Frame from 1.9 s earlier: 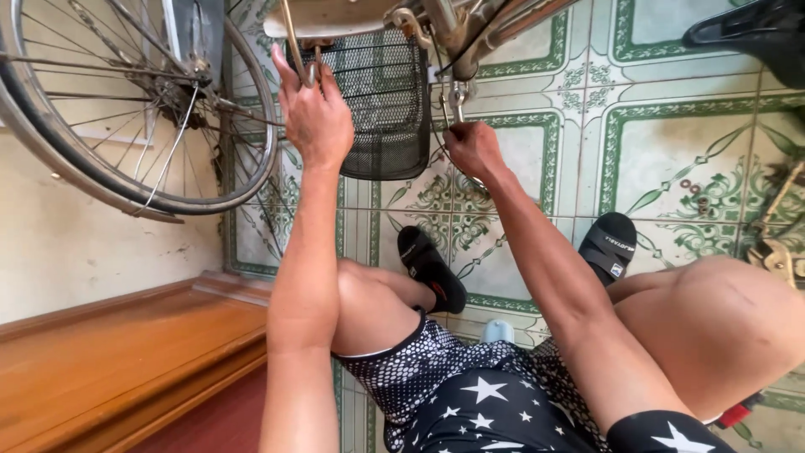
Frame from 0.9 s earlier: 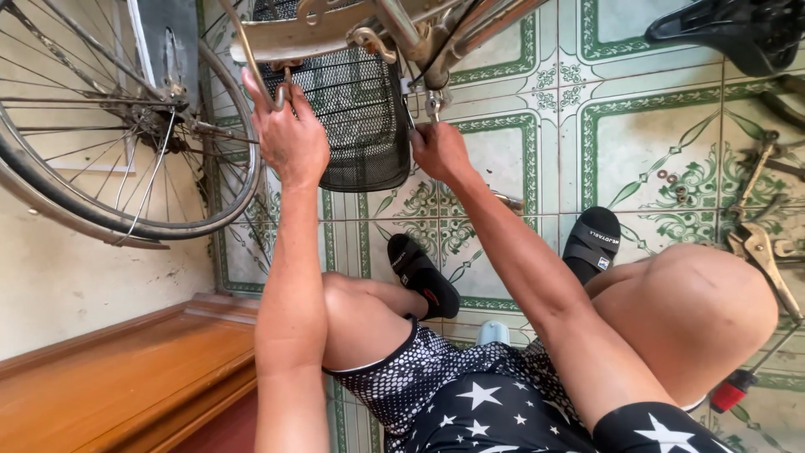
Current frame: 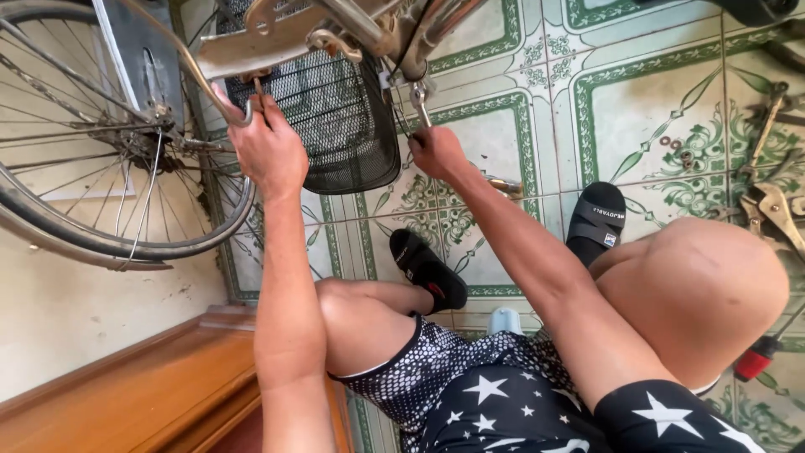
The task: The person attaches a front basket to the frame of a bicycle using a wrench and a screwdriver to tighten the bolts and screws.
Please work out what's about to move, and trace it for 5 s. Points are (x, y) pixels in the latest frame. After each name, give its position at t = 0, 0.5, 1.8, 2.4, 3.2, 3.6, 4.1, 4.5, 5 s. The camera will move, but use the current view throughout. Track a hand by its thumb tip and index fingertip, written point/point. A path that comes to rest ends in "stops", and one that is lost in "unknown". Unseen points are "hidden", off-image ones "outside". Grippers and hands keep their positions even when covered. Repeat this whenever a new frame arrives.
small metal wrench: (402, 125) (391, 112) (404, 137) (396, 120) (395, 122) (399, 112) (394, 127) (385, 111) (396, 126)
right hand: (411, 141)/(416, 144) (396, 126)/(400, 131) (410, 151)/(408, 148) (401, 128)/(406, 132) (400, 133)/(401, 123) (408, 131)/(410, 136) (397, 137)/(403, 138) (395, 144)/(396, 138) (402, 132)/(400, 122)

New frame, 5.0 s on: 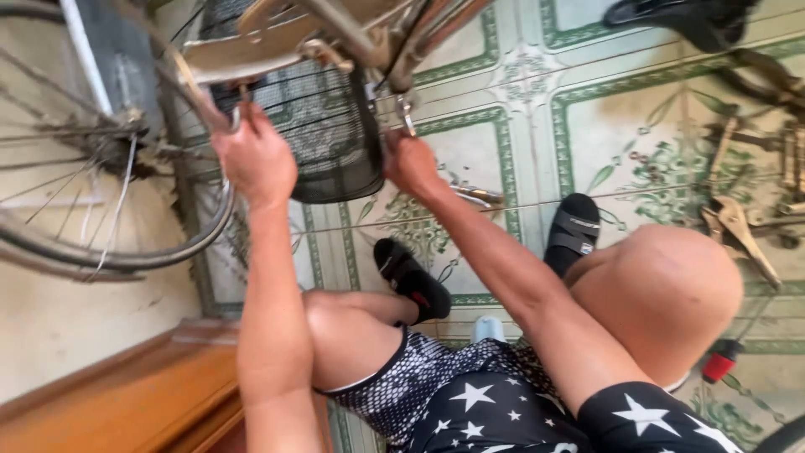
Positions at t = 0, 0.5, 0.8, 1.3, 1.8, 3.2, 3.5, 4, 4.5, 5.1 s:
small metal wrench: (381, 136) (399, 137) (387, 125) (384, 128) (386, 128) (382, 116) (384, 128) (393, 131) (384, 119) (387, 130)
left hand: (256, 105)/(247, 98) (261, 109)/(263, 113) (263, 105)/(265, 113) (262, 103)/(261, 106) (257, 98)/(253, 97) (260, 99)/(257, 98) (258, 100)/(254, 96) (258, 103)/(252, 99) (261, 102)/(261, 104) (263, 106)/(265, 107)
right hand: (387, 143)/(385, 132) (408, 145)/(410, 148) (395, 143)/(398, 147) (387, 141)/(392, 142) (391, 136)/(391, 129) (388, 130)/(399, 138) (386, 136)/(388, 134) (403, 141)/(406, 144) (391, 134)/(395, 139) (390, 138)/(397, 144)

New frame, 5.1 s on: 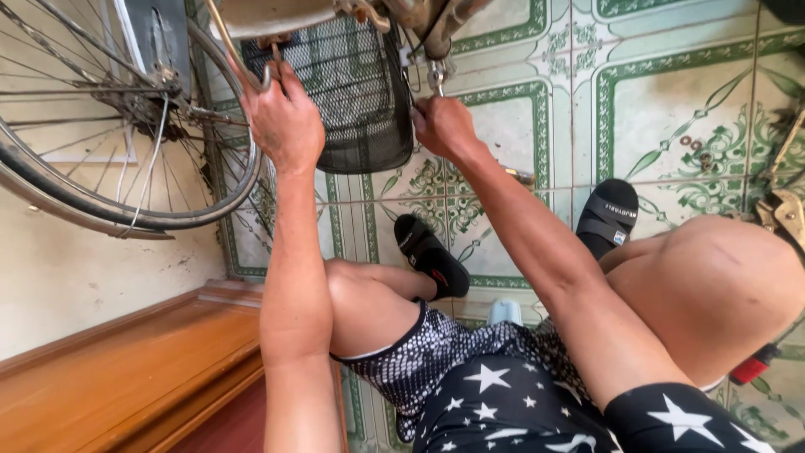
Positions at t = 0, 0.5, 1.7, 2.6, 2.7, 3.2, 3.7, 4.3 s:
right hand: (413, 110)/(420, 117) (415, 110)/(420, 114) (419, 118)/(419, 97) (432, 116)/(430, 107) (426, 111)/(424, 103) (414, 119)/(418, 120) (430, 115)/(427, 107) (416, 114)/(420, 114)

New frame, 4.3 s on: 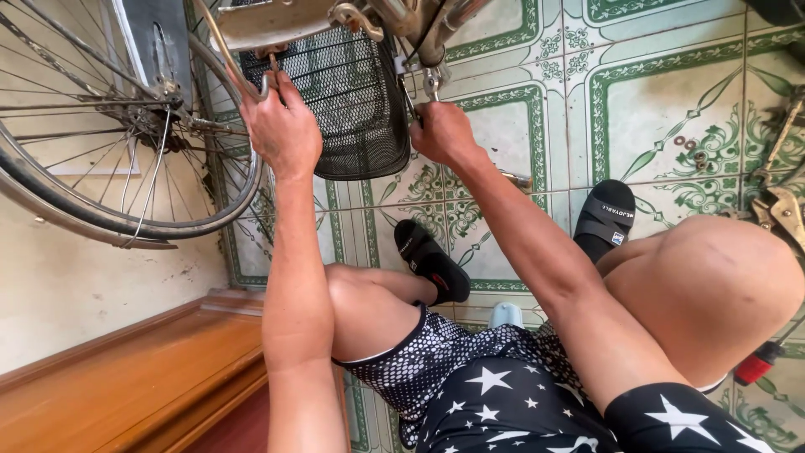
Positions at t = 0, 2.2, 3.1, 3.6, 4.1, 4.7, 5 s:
small metal wrench: (410, 104) (456, 111) (413, 102) (417, 103) (414, 114) (417, 109) (421, 106)
right hand: (415, 123)/(419, 123) (460, 122)/(460, 123) (419, 117)/(421, 117) (420, 117)/(430, 123) (417, 123)/(416, 112) (423, 122)/(426, 125) (426, 119)/(429, 119)

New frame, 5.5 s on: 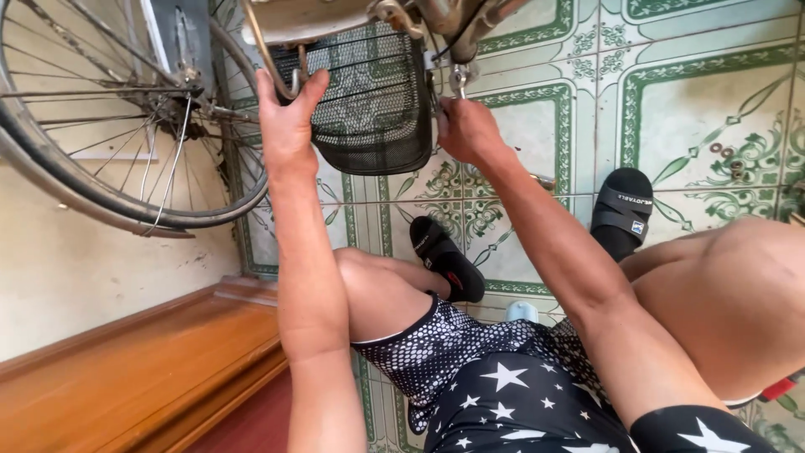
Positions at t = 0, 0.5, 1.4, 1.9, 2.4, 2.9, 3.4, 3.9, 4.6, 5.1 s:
small metal wrench: (438, 106) (433, 102) (431, 103) (436, 120) (431, 105) (431, 107) (429, 108) (429, 105) (425, 106) (416, 114)
left hand: (323, 78)/(293, 56) (324, 82)/(297, 59) (322, 85)/(296, 65) (324, 85)/(294, 56) (326, 85)/(294, 57) (320, 85)/(293, 62) (319, 91)/(287, 61) (323, 90)/(290, 62) (322, 92)/(292, 64) (307, 99)/(277, 72)
right hand: (442, 115)/(441, 115) (439, 114)/(433, 112) (435, 119)/(437, 106) (441, 123)/(440, 125) (435, 112)/(432, 119) (437, 121)/(437, 123) (433, 118)/(433, 124) (431, 114)/(432, 128) (427, 119)/(426, 127) (420, 128)/(420, 126)

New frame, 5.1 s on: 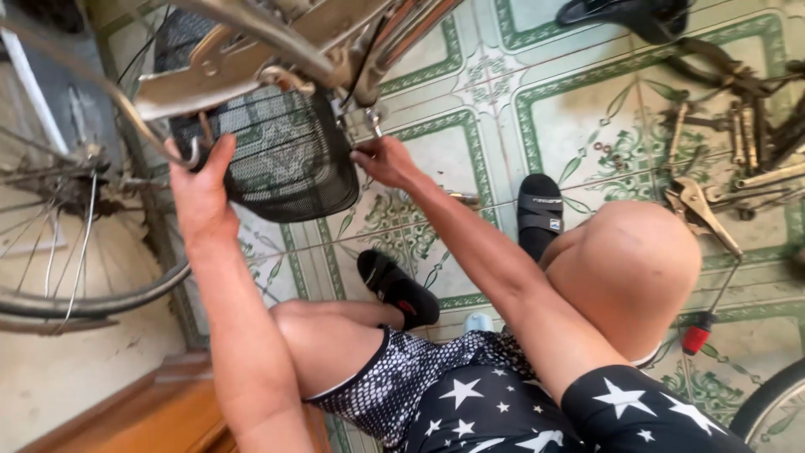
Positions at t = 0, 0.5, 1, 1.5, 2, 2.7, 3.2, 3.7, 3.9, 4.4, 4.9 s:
small metal wrench: (348, 142) (358, 155) (357, 136) (357, 137) (360, 138) (353, 127) (355, 130) (356, 129) (364, 140) (358, 129) (358, 134)
left hand: (231, 143)/(196, 120) (223, 140)/(188, 118) (241, 135)/(206, 110) (242, 133)/(205, 109) (242, 132)/(204, 106) (240, 131)/(205, 104) (240, 128)/(212, 110) (238, 131)/(210, 113) (237, 131)/(203, 108) (242, 131)/(209, 108) (242, 131)/(211, 108)
right hand: (354, 155)/(355, 153) (364, 160)/(367, 160) (362, 144)/(363, 152) (361, 146)/(364, 151) (368, 151)/(371, 152) (356, 137)/(363, 151) (356, 138)/(366, 151) (362, 146)/(368, 149) (370, 152)/(373, 156) (364, 136)/(372, 150) (363, 144)/(371, 151)

